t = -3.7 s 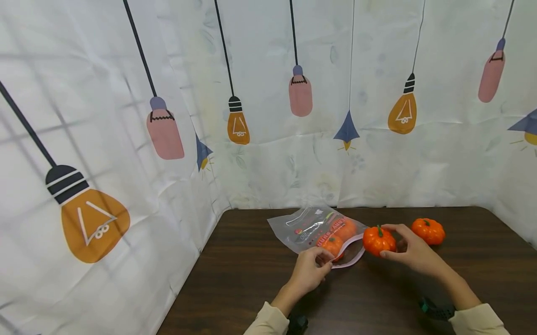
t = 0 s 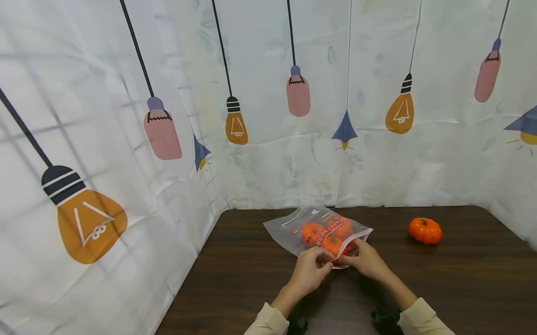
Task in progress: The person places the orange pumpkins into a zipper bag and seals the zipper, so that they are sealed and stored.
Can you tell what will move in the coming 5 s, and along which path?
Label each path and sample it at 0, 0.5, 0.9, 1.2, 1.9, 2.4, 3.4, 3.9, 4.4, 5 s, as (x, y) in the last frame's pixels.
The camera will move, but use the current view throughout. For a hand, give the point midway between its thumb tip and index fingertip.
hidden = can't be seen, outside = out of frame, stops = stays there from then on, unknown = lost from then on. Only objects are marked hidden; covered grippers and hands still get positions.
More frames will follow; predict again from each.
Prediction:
small orange pumpkin: (335, 248) (328, 246) (321, 244) stops
right hand: (335, 256) (332, 256) (328, 255) (329, 256) (360, 248) (397, 221) (426, 224) (422, 231) (422, 233) (417, 236)

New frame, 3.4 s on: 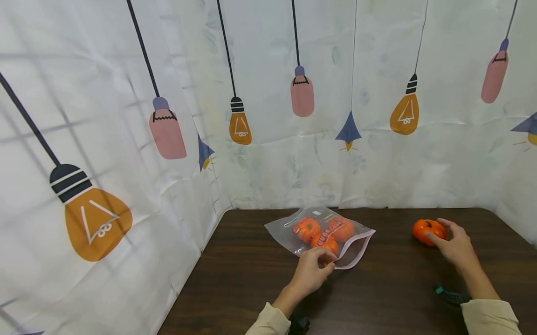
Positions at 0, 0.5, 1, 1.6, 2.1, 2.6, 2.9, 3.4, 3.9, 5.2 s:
small orange pumpkin: (429, 232) (428, 233) (426, 235) (423, 237) (421, 239) (419, 240) (418, 240) (416, 240) (412, 237) (384, 240)
right hand: (430, 226) (426, 233) (427, 235) (421, 238) (418, 241) (416, 243) (416, 243) (414, 243) (411, 241) (384, 243)

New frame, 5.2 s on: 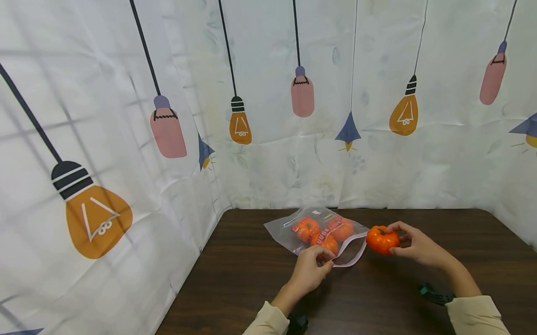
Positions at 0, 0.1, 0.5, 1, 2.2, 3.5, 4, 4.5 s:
small orange pumpkin: (383, 240) (382, 241) (378, 243) (372, 250) (356, 253) (354, 247) (346, 243) (342, 242)
right hand: (383, 243) (382, 244) (379, 247) (374, 253) (354, 255) (356, 254) (351, 253) (348, 254)

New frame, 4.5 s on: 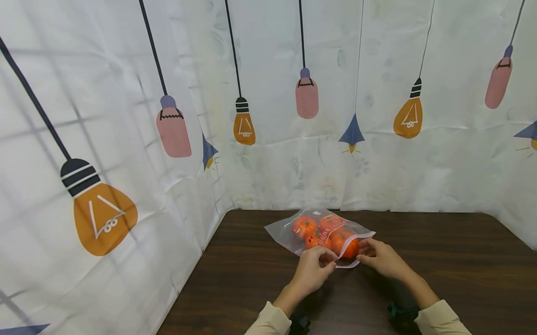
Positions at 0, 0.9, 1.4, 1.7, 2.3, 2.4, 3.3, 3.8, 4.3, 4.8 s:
small orange pumpkin: (318, 242) (318, 242) (318, 242) (318, 242) (323, 244) (324, 244) (329, 245) (333, 244) (333, 240) (334, 240)
small orange pumpkin: (345, 244) (342, 239) (342, 237) (340, 236) (341, 234) (341, 233) stops
small orange pumpkin: (331, 225) (331, 225) (331, 225) (331, 225) (321, 220) (321, 220) (324, 221) stops
left hand: (330, 264) (331, 265) (333, 267) (334, 268) (341, 278) (343, 281) (341, 285) (348, 282) (347, 268) (346, 263)
right hand: (351, 256) (345, 256) (345, 255) (351, 250) (355, 240) (354, 243) (359, 245) (361, 247) (360, 249) (357, 262)

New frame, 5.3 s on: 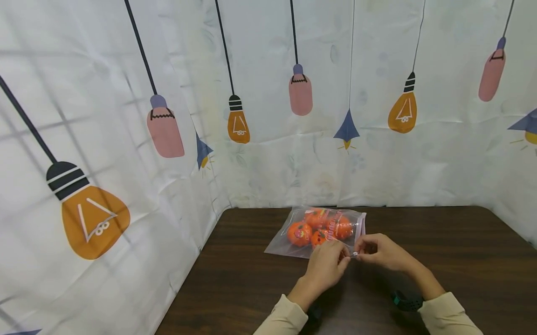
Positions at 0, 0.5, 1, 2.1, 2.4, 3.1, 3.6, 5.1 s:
clear zipper bag with red print: (319, 232) (318, 232) (317, 232) (320, 232) (320, 232) (320, 232) (321, 232) (332, 232)
small orange pumpkin: (324, 238) (322, 238) (322, 237) (325, 238) (325, 238) (325, 238) (327, 239) (336, 239)
small orange pumpkin: (339, 227) (338, 228) (337, 228) (340, 228) (340, 227) (340, 227) (341, 227) (356, 231)
small orange pumpkin: (300, 234) (299, 233) (298, 233) (300, 234) (300, 234) (300, 234) (301, 235) (313, 233)
small orange pumpkin: (316, 219) (317, 218) (316, 219) (318, 219) (317, 219) (317, 220) (319, 221) (333, 220)
right hand: (350, 258) (347, 259) (346, 259) (353, 259) (353, 256) (353, 254) (356, 252) (370, 246)

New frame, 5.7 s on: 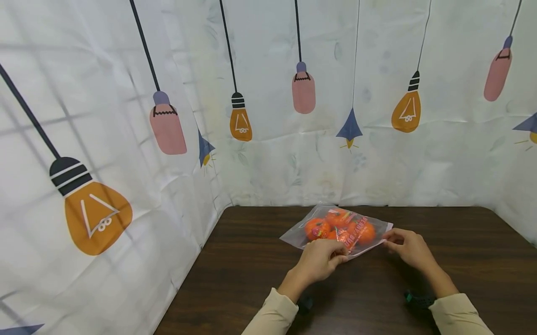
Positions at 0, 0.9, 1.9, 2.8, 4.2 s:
clear zipper bag with red print: (337, 231) (343, 230) (348, 231) (349, 231) (332, 233)
small orange pumpkin: (362, 233) (367, 234) (373, 236) (375, 238) (356, 229)
small orange pumpkin: (317, 230) (322, 228) (327, 227) (328, 227) (313, 232)
small orange pumpkin: (338, 219) (344, 218) (350, 219) (353, 219) (332, 219)
left hand: (341, 262) (341, 261) (338, 260) (340, 263) (350, 273)
right hand: (378, 244) (386, 243) (398, 242) (403, 242) (363, 243)

